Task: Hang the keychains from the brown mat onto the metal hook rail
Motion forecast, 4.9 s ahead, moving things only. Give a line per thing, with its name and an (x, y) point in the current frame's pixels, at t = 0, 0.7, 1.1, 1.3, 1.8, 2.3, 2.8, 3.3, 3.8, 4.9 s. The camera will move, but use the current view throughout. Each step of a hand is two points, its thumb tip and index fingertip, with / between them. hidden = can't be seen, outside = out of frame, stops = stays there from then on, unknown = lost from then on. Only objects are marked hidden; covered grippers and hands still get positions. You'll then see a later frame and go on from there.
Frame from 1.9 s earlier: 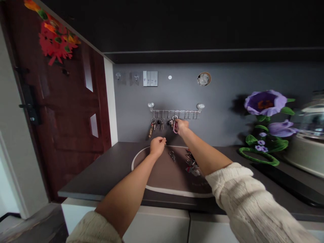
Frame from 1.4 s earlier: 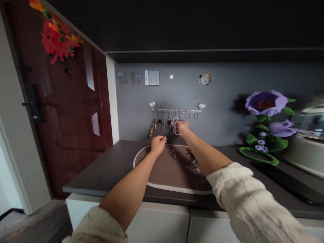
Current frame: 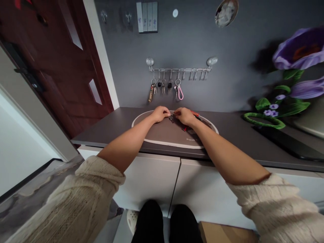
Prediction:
small silver key bunch: (172, 117) (172, 112) (172, 110) (172, 110) (175, 108) (185, 100) (186, 85) (185, 88) stops
left hand: (170, 115)/(171, 116) (171, 107)/(171, 108) (172, 105)/(173, 105) (172, 104)/(173, 104) (174, 104)/(174, 104) (175, 109)/(175, 111) (175, 110)/(175, 113) (175, 110)/(176, 112) (175, 111)/(175, 113) (180, 115)/(181, 115)
right hand: (177, 117)/(174, 114) (173, 113)/(172, 111) (173, 108)/(173, 107) (174, 106)/(174, 106) (178, 103)/(178, 104) (187, 94)/(187, 96) (189, 80)/(189, 78) (187, 83)/(187, 81) (187, 85)/(187, 84) (191, 94)/(190, 94)

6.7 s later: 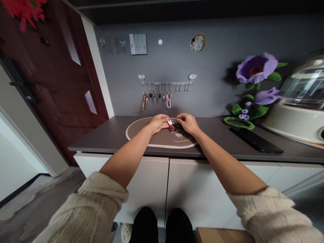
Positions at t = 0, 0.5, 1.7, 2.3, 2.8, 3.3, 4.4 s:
keychain with red strap and white charm: (171, 126) (170, 123) (173, 121) (176, 107) (178, 96) (177, 97) (175, 101)
left hand: (169, 118)/(169, 117) (168, 116)/(168, 114) (173, 115)/(173, 114) (171, 104)/(171, 105) (167, 111)/(168, 113) stops
right hand: (178, 120)/(176, 118) (173, 119)/(172, 118) (176, 113)/(175, 114) (179, 101)/(179, 102) (181, 91)/(180, 91) (180, 91)/(179, 90) (178, 98)/(177, 95)

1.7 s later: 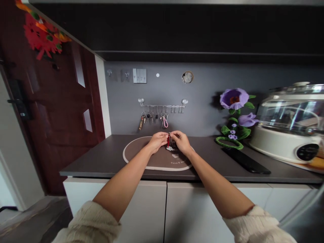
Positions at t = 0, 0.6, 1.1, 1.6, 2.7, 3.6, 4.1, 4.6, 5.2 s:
keychain with red strap and white charm: (169, 142) (171, 129) (172, 118) (171, 119) stops
left hand: (169, 136)/(168, 135) (166, 125)/(166, 126) (163, 131)/(164, 132) (162, 131)/(163, 133) (163, 132)/(164, 134) (167, 140)/(169, 140) (168, 140)/(169, 140) (169, 139)/(170, 139) (171, 138)/(172, 136)
right hand: (171, 134)/(170, 135) (174, 123)/(174, 124) (175, 113)/(174, 114) (174, 113)/(174, 113) (173, 119)/(172, 117) (176, 134)/(176, 133) (177, 143)/(178, 142) (175, 139)/(176, 141) (176, 134)/(177, 135)

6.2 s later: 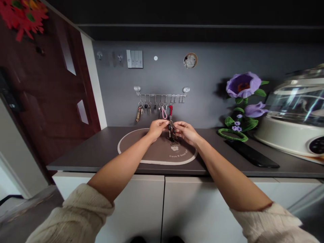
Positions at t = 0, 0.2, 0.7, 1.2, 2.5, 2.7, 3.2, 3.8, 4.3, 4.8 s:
black keys with brown strap: (172, 132) (172, 131) (174, 131) (176, 124) (177, 110) (177, 110) (176, 112) stops
left hand: (170, 122)/(171, 122) (171, 122)/(171, 122) (172, 123)/(173, 122) (170, 123)/(171, 124) (167, 123)/(168, 126) (167, 123)/(168, 125) (166, 123)/(167, 125) (166, 125)/(166, 126) (167, 135)/(169, 133) (170, 136)/(166, 139)
right hand: (174, 125)/(175, 125) (174, 124)/(174, 123) (175, 124)/(175, 124) (178, 116)/(178, 118) (177, 103)/(178, 103) (178, 104)/(178, 105) (178, 108)/(178, 107) (178, 106)/(177, 105) (174, 129)/(173, 129) (172, 136)/(172, 136)

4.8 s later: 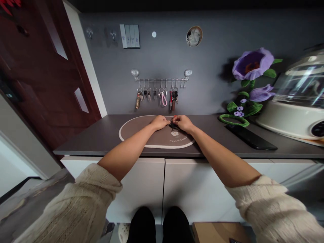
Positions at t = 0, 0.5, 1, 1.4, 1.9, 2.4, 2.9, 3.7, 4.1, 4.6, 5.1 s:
black keys on large ring: (173, 126) (172, 125) (170, 120) (170, 116) (172, 116) (174, 114) (179, 104) (182, 92) (182, 94) stops
left hand: (171, 122)/(167, 125) (170, 120)/(169, 122) (170, 113)/(169, 115) (169, 110)/(168, 111) (171, 110)/(170, 111) (172, 113)/(171, 114) stops
right hand: (172, 123)/(173, 123) (172, 121)/(172, 122) (171, 117)/(171, 116) (172, 113)/(171, 113) (173, 111)/(174, 112) (177, 108)/(178, 111) (184, 101)/(184, 102) (185, 88)/(185, 88) (184, 91)/(184, 90) (183, 95)/(182, 93) (186, 101)/(185, 100)

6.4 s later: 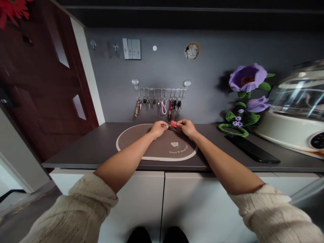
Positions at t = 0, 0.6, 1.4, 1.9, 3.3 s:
key with orange-red tag: (174, 125) (172, 122) (169, 124) (171, 125) (187, 103)
left hand: (169, 126)/(169, 127) (168, 123)/(168, 123) (168, 119)/(168, 120) (170, 120)/(169, 120) (169, 125)/(170, 127)
right hand: (177, 124)/(176, 125) (176, 121)/(176, 120) (172, 124)/(172, 122) (172, 121)/(172, 121) (189, 98)/(190, 97)

